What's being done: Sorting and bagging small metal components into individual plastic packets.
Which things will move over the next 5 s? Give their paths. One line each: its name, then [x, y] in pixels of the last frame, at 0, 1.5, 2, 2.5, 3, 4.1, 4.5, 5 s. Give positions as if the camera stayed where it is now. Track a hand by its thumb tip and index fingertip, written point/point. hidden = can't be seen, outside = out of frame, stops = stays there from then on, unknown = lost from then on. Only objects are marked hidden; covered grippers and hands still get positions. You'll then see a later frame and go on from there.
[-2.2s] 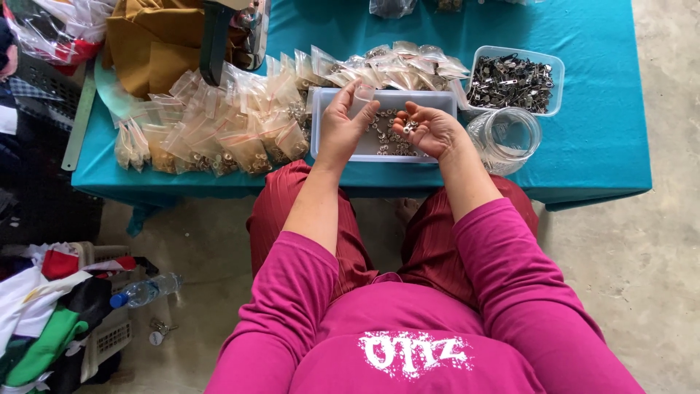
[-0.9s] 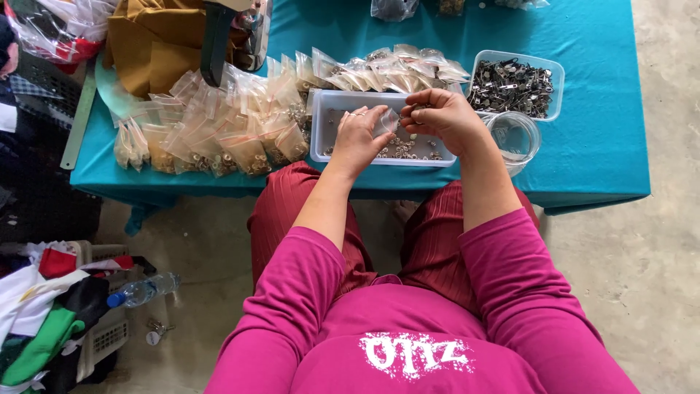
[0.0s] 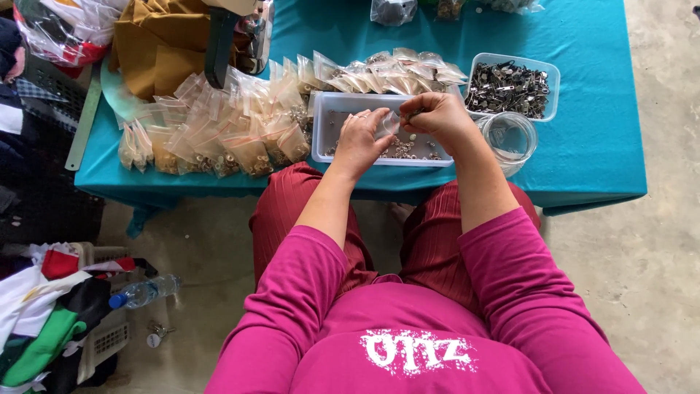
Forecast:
small clear zip bag: [388, 125] [388, 126] [388, 126] [388, 127] [387, 128] [385, 129] [377, 117] [374, 113]
left hand: [392, 137]/[388, 110] [394, 137]/[390, 114] [393, 138]/[389, 114] [393, 138]/[389, 114] [393, 138]/[389, 115] [393, 138]/[387, 116] [385, 127]/[378, 105] [382, 122]/[373, 100]
right hand: [408, 122]/[401, 105] [406, 126]/[396, 111] [405, 122]/[397, 110] [407, 119]/[397, 108] [404, 123]/[395, 109] [404, 99]/[374, 89] [417, 136]/[408, 127] [391, 139]/[391, 140]

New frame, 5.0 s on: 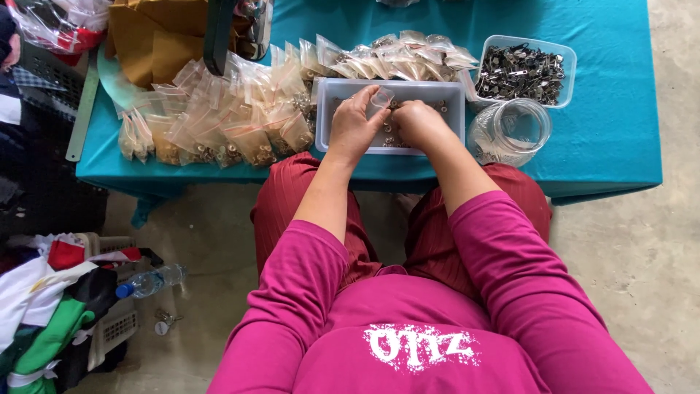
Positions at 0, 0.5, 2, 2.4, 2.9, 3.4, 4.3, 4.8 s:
small clear zip bag: [380, 101] [382, 102] [386, 108] [391, 114] stops
handful of small metal rings: hidden hidden [418, 105] [409, 109] [413, 105] [405, 106] stops
left hand: [389, 110]/[379, 86] [391, 111]/[383, 89] [393, 118]/[386, 96] [396, 126]/[390, 103] stops
right hand: [398, 128]/[397, 129] [402, 145]/[406, 127] [416, 110]/[411, 89] [414, 112]/[406, 97] [410, 115]/[401, 98] stops

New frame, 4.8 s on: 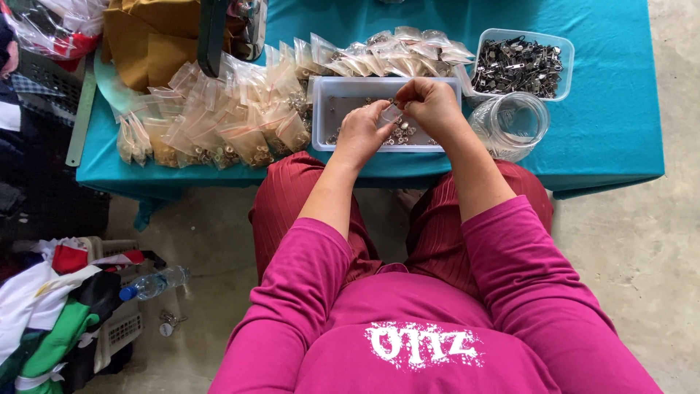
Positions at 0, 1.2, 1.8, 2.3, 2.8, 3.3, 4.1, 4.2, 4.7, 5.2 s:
small clear zip bag: [389, 115] [387, 114] [383, 111] [385, 112] [387, 113] [389, 113] [399, 99] [400, 114] [399, 101] [381, 52]
left hand: [395, 125]/[389, 105] [395, 121]/[388, 103] [388, 121]/[382, 99] [389, 122]/[384, 101] [392, 125]/[388, 103] [392, 125]/[387, 102] [402, 109]/[395, 85] [411, 129]/[411, 96] [407, 132]/[412, 116] [357, 77]/[339, 58]
right hand: [407, 109]/[395, 96] [398, 93]/[391, 83] [400, 134]/[398, 130] [413, 107]/[409, 103] [404, 110]/[399, 106] [407, 109]/[401, 101] [397, 98]/[402, 93] [397, 96]/[401, 91] [406, 96]/[410, 97] [393, 42]/[395, 43]

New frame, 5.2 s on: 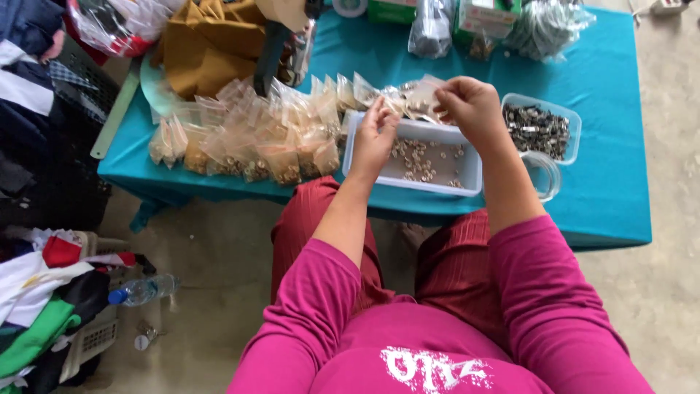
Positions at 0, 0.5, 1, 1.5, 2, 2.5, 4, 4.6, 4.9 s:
small clear zip bag: [424, 98] [393, 81] stops
small clear zip bag: hidden hidden hidden hidden [463, 251] [438, 298] [442, 329] [440, 337] [439, 341]
left hand: [397, 116]/[381, 97] [375, 108]/[364, 91] [391, 130]/[385, 116] [405, 160]/[405, 144] [430, 235]/[438, 224] [421, 267]/[433, 258] [439, 327]/[447, 313] [444, 341]/[454, 320] [448, 350]/[463, 324]
right hand: [436, 92]/[437, 93] [423, 86]/[417, 77] [544, 170]/[539, 162] [522, 188]/[513, 175] [479, 281]/[471, 271] [435, 362]/[433, 347] [448, 350]/[447, 341] [446, 351]/[432, 340] [451, 348]/[432, 340]

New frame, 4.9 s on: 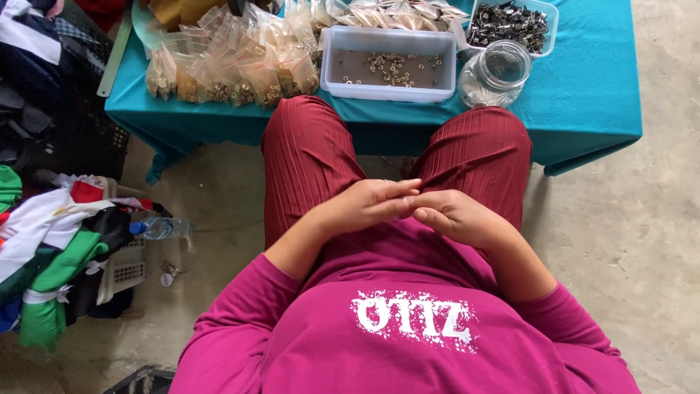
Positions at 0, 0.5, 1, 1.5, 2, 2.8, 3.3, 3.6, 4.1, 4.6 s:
small clear zip bag: [403, 204] [403, 210] [403, 157] [330, 58] [328, 51] [335, 57] stops
left hand: [407, 204]/[423, 183] [407, 225]/[429, 204] [404, 167]/[420, 148] [326, 42]/[321, 32] [329, 39]/[316, 24] [333, 43]/[322, 28] [337, 41]/[325, 28] stops
right hand: [414, 209]/[401, 211] [414, 217]/[395, 225] [439, 153]/[429, 145] [389, 69]/[382, 59] [342, 94]/[338, 90] [392, 87]/[391, 88] [380, 72]/[392, 83] [369, 75]/[385, 93] [376, 100]/[384, 95] [398, 95]/[391, 86]

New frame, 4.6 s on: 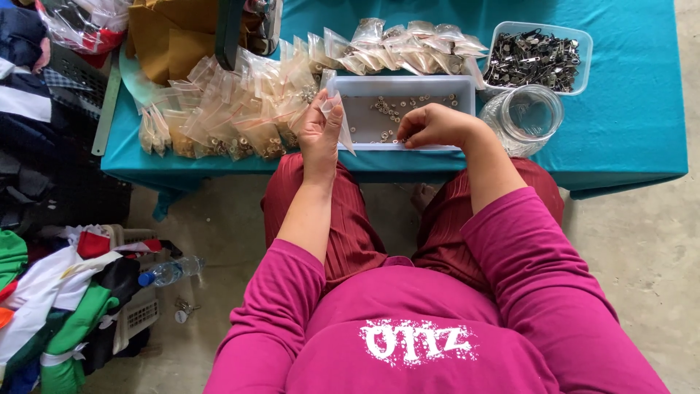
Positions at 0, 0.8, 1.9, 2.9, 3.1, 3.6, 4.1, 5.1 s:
small clear zip bag: [338, 118] [385, 106] [396, 118] [396, 120] [395, 119] [383, 105] [364, 95] [361, 94]
handful of small metal rings: [404, 140] [415, 106] [412, 106] hidden hidden hidden hidden hidden
left hand: [339, 108]/[324, 88] [399, 120]/[386, 85] [406, 129]/[398, 101] [404, 128]/[397, 103] [404, 128]/[398, 101] [396, 114]/[382, 87] [381, 101]/[361, 76] [377, 98]/[358, 73]
right hand: [407, 150]/[398, 139] [421, 105]/[420, 90] [413, 114]/[403, 101] [412, 113]/[399, 99] [408, 105]/[394, 91] [428, 97]/[420, 94] [390, 112]/[381, 112] [404, 130]/[401, 130]

